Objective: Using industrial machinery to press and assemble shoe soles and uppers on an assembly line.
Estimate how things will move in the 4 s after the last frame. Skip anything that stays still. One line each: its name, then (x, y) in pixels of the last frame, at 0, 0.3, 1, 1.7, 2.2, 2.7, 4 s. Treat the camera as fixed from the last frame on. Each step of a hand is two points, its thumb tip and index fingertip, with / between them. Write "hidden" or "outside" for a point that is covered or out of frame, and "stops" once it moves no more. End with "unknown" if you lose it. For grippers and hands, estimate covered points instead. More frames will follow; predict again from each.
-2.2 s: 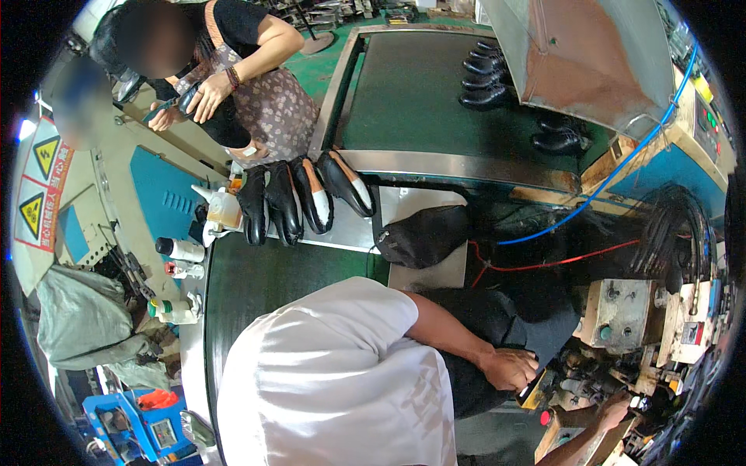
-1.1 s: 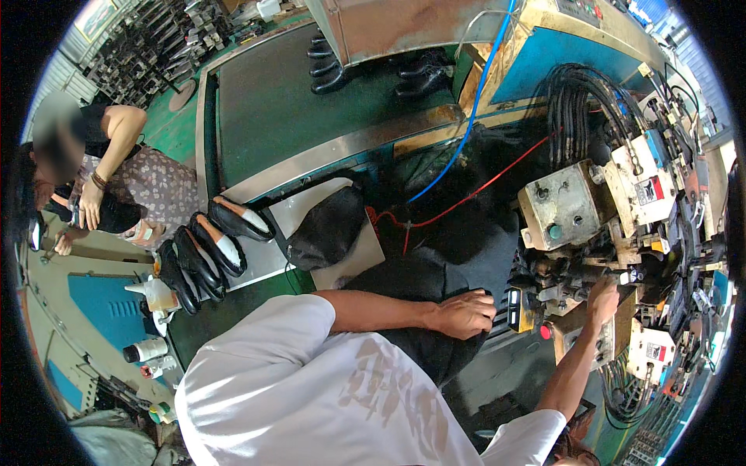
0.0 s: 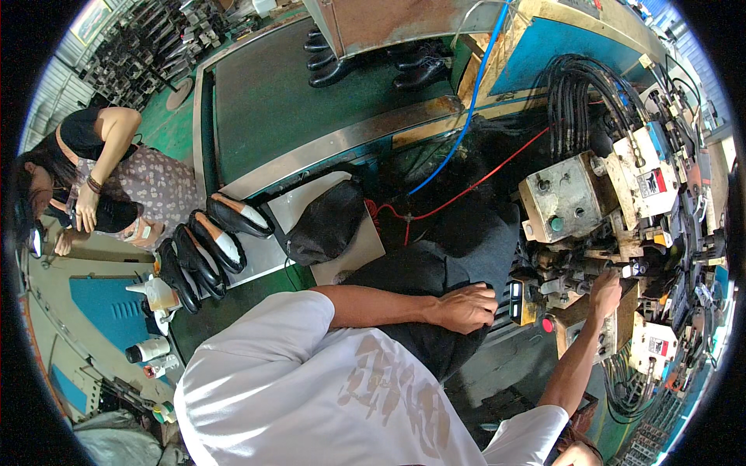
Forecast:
black shoe with tan and white insole: hidden hidden hidden hidden hidden outside (469, 389)
left hand: (482, 324)/(485, 327) (483, 323)/(485, 326) (538, 356)/(512, 347) (533, 445)/(491, 414) (459, 359)/(456, 356) (441, 378)/(438, 378) (520, 397)/(528, 394)
right hand: (607, 267)/(609, 275) (607, 267)/(608, 276) (608, 271)/(609, 279) (607, 266)/(608, 273) (564, 294)/(579, 285) (367, 436)/(370, 437) (471, 391)/(480, 400)

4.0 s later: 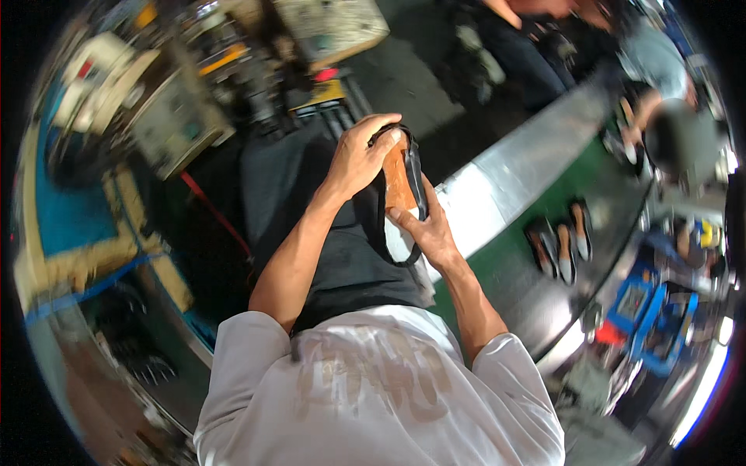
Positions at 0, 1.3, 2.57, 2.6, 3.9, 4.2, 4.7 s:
black shoe with tan and white insole: (400, 193) (336, 217) (201, 32) (203, 18) outside outside outside
left hand: (397, 134)/(396, 116) (298, 168)/(298, 154) (241, 153)/(226, 138) (250, 158)/(234, 144) (258, 182)/(245, 170) stops
right hand: (391, 212)/(416, 174) (322, 219)/(335, 180) (237, 97)/(206, 61) (228, 74)/(201, 38) (173, 22)/outside (166, 12)/outside (246, 78)/(229, 47)

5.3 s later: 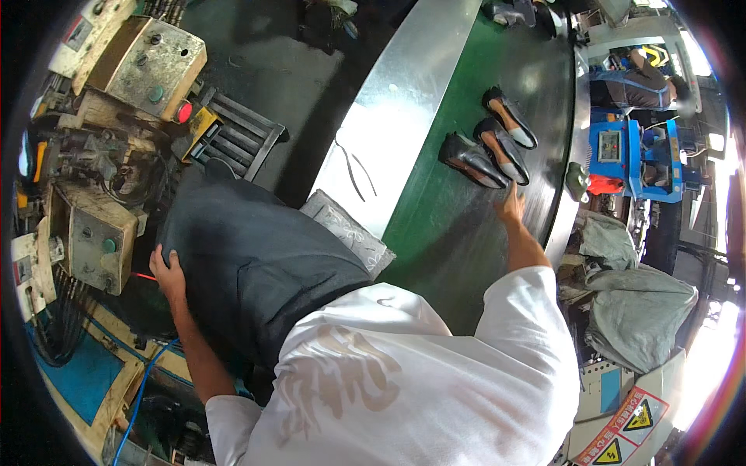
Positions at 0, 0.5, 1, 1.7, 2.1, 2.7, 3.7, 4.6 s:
black shoe with tan and white insole: (472, 161) (458, 177) (211, 251) (206, 282) (210, 271) (192, 279) (124, 204) (47, 157)
left hand: (169, 251)/(158, 243) (226, 193)/(221, 174) (196, 184)/(191, 164) (185, 236)/(181, 218) (198, 231)/(190, 211) (200, 241)/(193, 230) (58, 191)/(74, 175) (147, 333)/(162, 300)
right hand: (496, 202)/(517, 179) (450, 189)/(479, 175) (259, 248)/(262, 191) (206, 249)/(194, 207) (209, 236)/(203, 200) (263, 286)/(216, 262) (251, 211)/(219, 185) (78, 179)/(55, 165)

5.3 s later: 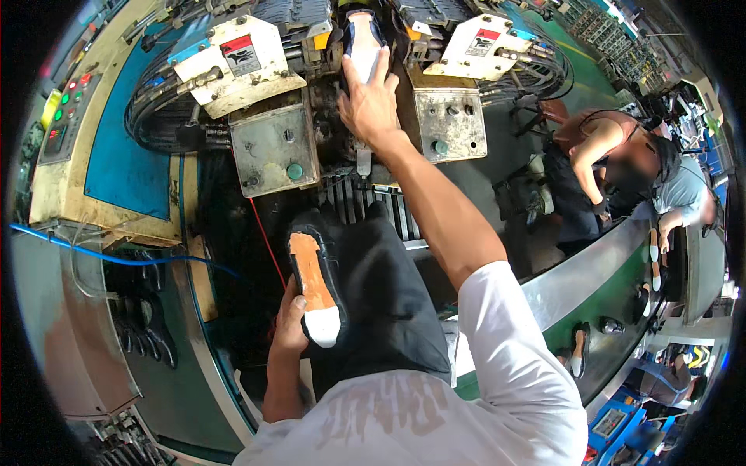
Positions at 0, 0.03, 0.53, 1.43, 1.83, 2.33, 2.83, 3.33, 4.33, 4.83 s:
black shoe with tan and white insole: (315, 284) (318, 284) (338, 242) (239, 339) (199, 395) (197, 403) hidden hidden hidden hidden
black shoe with tan and white insole: (536, 387) (536, 387) (536, 387) (536, 387) (536, 387) (536, 387) (536, 387) (536, 387) (501, 316) (434, 306)
left hand: (302, 300)/(305, 267) (305, 298)/(306, 265) (331, 271)/(317, 227) (254, 352)/(219, 345) (224, 407)/(198, 394) (226, 410)/(201, 401) (279, 454)/(276, 454) (290, 263)/(293, 246) (500, 277)/(508, 252) (402, 245)/(405, 232)
right hand: (344, 99)/(347, 62) (342, 92)/(345, 56) (339, 79)/(351, 46) (322, 251)/(320, 247) (349, 244)/(347, 242) (359, 237)/(359, 238) (364, 247)/(359, 245) (505, 310)/(509, 301) (480, 322)/(500, 306) (402, 281)/(421, 239)

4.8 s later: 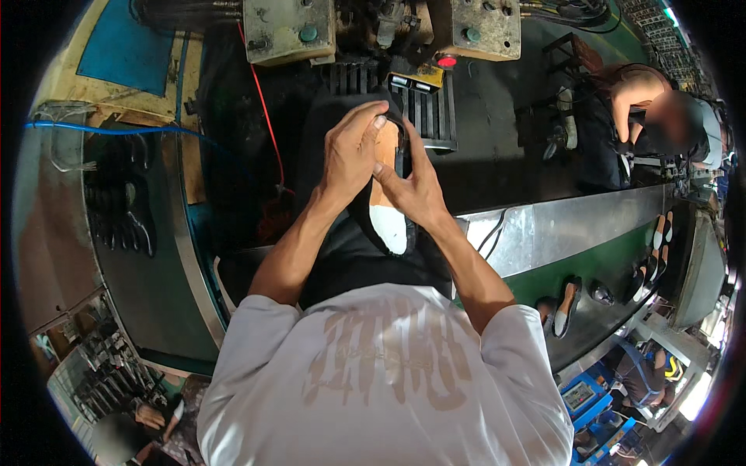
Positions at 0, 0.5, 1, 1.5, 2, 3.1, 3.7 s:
black shoe with tan and white insole: hidden hidden hidden outside outside (291, 108) (326, 87)
black shoe with tan and white insole: (388, 181) (398, 187) (399, 163) (410, 159) outside outside outside
left hand: (378, 119)/(384, 106) (386, 136)/(392, 115) (377, 106)/(381, 99) (383, 110)/(387, 103) outside (262, 118)/(278, 103) (304, 91)/(314, 80)
right hand: (374, 164)/(406, 121) (420, 147)/(419, 132) (407, 237)/(386, 201) (407, 234)/(390, 203) (461, 85)/(462, 34) outside outside

